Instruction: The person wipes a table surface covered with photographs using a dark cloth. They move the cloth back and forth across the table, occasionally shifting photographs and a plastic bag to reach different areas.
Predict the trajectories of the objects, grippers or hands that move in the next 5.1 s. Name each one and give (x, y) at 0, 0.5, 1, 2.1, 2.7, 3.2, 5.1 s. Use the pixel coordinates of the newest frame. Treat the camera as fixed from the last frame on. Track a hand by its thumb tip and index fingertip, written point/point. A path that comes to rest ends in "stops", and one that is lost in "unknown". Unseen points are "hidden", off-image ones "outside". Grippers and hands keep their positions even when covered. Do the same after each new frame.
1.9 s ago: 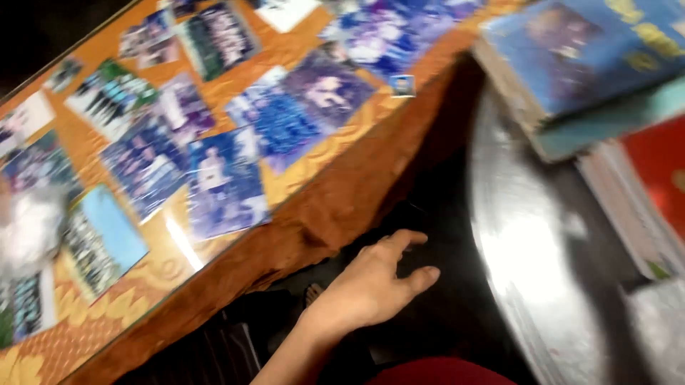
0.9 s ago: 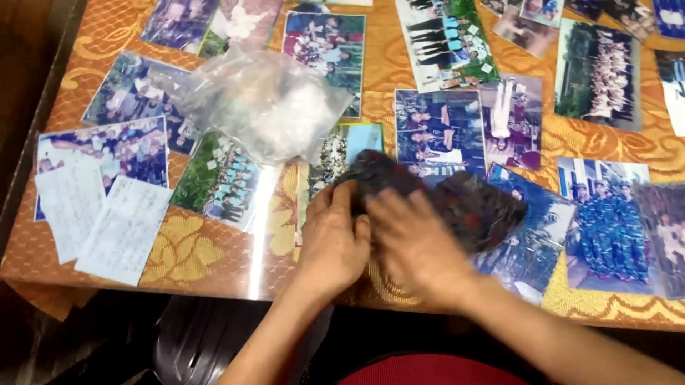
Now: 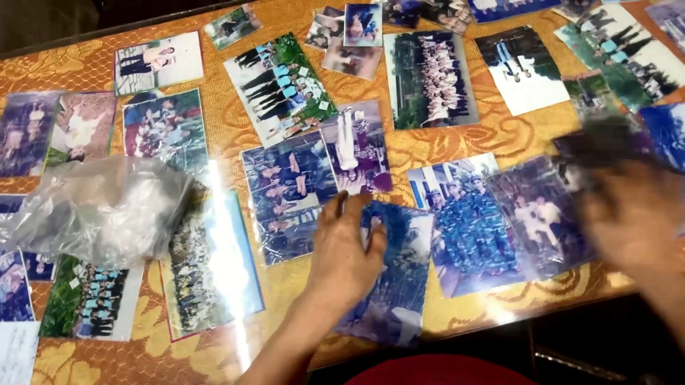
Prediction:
dark cloth: (610, 166) (510, 159) (430, 124) outside (605, 175) (301, 198) hidden
left hand: (377, 231)/(372, 196) (465, 193)/(442, 151) (490, 233)/(442, 165) (475, 238)/(428, 169) (361, 243)/(326, 207) (352, 305)/(307, 237) (357, 310)/(299, 235)
right hand: (588, 202)/(592, 176) (522, 194)/(517, 171) (452, 156)/(433, 144) (673, 230)/(679, 198) (583, 192)/(595, 164) (346, 225)/(314, 207) unknown

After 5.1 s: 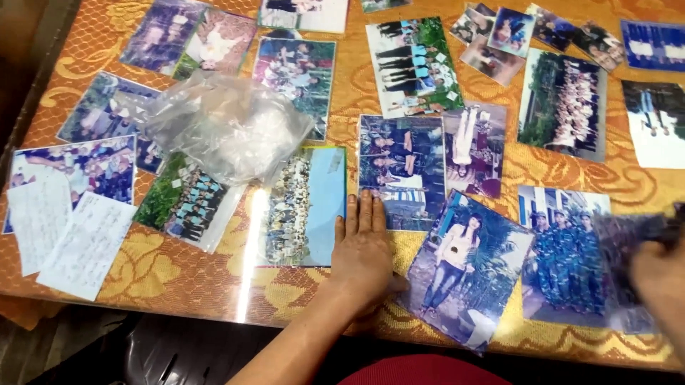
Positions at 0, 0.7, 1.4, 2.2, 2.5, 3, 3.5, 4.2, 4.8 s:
dark cloth: hidden outside (394, 223) (337, 251) (221, 260) (397, 238) (400, 259) (374, 122) (440, 141)
clear plastic bag with white contents: (227, 128) (227, 128) (227, 128) (227, 128) (227, 128) (236, 118) (403, 70) (607, 163) (607, 163)
left hand: (408, 286)/(375, 198) (406, 280)/(372, 192) (381, 212)/(357, 175) (363, 271)/(346, 226) (261, 262)/(221, 238) (296, 134)/(208, 116) (402, 82)/(401, 62) (420, 143)/(400, 114) (462, 211)/(466, 168)

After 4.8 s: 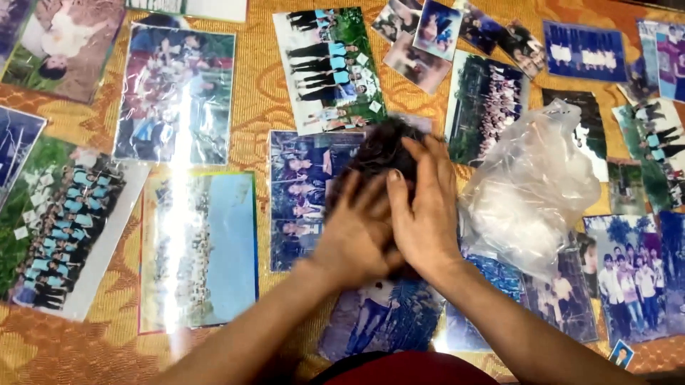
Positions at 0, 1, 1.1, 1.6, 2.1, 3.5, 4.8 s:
dark cloth: (377, 171) (129, 253) (253, 251) (116, 331) (73, 274) (230, 63) (341, 272)
left hand: (404, 248)/(405, 196) (201, 250)/(172, 204) (297, 292)/(290, 240) (208, 316)/(166, 283) (175, 253)/(124, 221) (310, 99)/(287, 53) (318, 199)/(305, 163)
right hand: (393, 175)/(404, 140) (366, 274)/(358, 233) (363, 282)/(354, 243) (361, 294)/(349, 260) (357, 281)/(351, 241) (414, 184)/(425, 154) (315, 325)/(315, 276)

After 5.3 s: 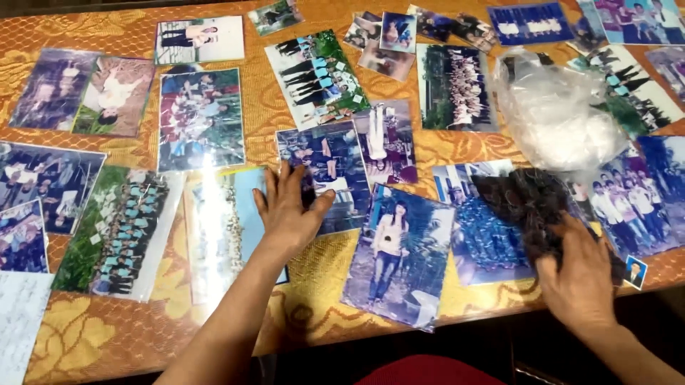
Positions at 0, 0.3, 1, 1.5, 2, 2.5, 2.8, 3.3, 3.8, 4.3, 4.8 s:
dark cloth: (535, 212) (442, 228) (456, 204) (260, 251) (119, 143) (37, 152) (27, 218) outside outside (86, 314) (22, 274)
left hand: (331, 191)/(306, 166) (425, 224)/(384, 194) (459, 304)/(402, 246) (319, 257)/(279, 223) (182, 129)/(127, 116) (80, 148)/(50, 136) (98, 199)/(45, 192) outside (15, 295)/outside (146, 316)/(91, 296) (93, 259)/(28, 256)
right hand: (544, 257)/(550, 229) (432, 283)/(427, 239) (439, 232)/(426, 206) (313, 257)/(298, 222) (232, 197)/(261, 146) (235, 203)/(253, 150) (236, 203)/(256, 152) (135, 230)/(130, 205) (95, 278)/(86, 257) (76, 285)/(60, 263) (95, 256)/(93, 226)

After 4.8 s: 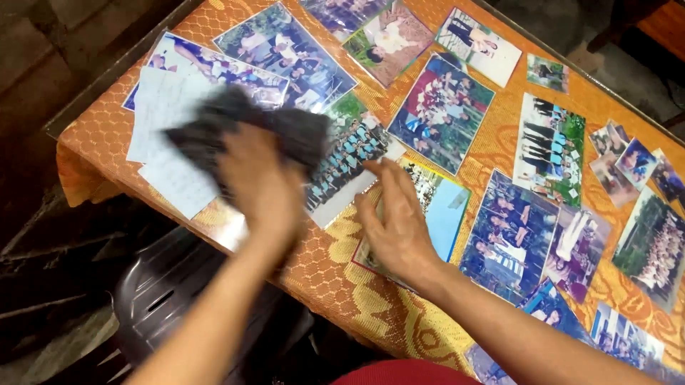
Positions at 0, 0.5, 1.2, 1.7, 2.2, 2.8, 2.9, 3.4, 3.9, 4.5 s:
dark cloth: (248, 144) (379, 217) (345, 133) (369, 115) (562, 207) (548, 241) (577, 259) (581, 303) (482, 306) outside
left hand: (296, 171)/(264, 134) (316, 173)/(274, 147) (323, 195)/(283, 136) (348, 216)/(281, 136) (348, 218)/(278, 139) (329, 211)/(275, 141) (347, 207)/(302, 150) (458, 291)/(421, 231) (502, 280)/(445, 230) (490, 290)/(435, 229)
right hand: (363, 196)/(362, 165) (332, 257)/(321, 211) (342, 151)/(329, 117) (352, 138)/(362, 97) (532, 199)/(559, 193) (525, 247)/(555, 227) (549, 261)/(585, 249) (563, 326)/(586, 296) (453, 334)/(467, 296) outside/(655, 372)

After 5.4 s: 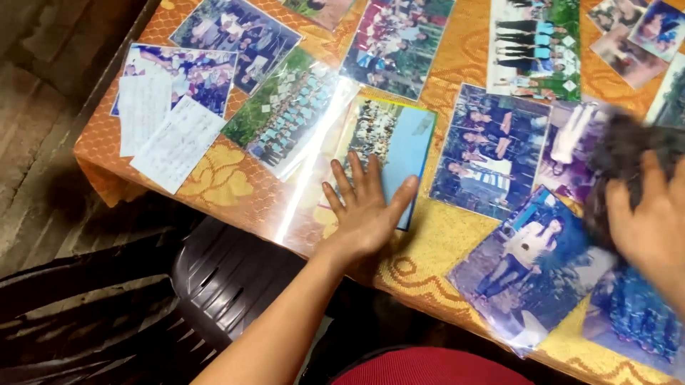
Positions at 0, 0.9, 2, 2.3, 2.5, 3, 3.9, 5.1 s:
dark cloth: (637, 176) (561, 140) (364, 102) (309, 40) (321, 31) (314, 50) (236, 57) (254, 150)
left hand: (415, 180)/(370, 153) (319, 185)/(294, 148) (397, 124)/(388, 83) (339, 32)/(321, 7) (352, 24)/outside (337, 48)/outside (265, 47)/(219, 20) (276, 144)/(248, 105)
right hand: (605, 183)/(637, 153) (520, 145)/(551, 127) (400, 91)/(421, 66) (407, 77)/(426, 55) (425, 65)/(450, 52) (417, 69)/(440, 49) (339, 90)/(363, 64) (287, 147)/(303, 120)

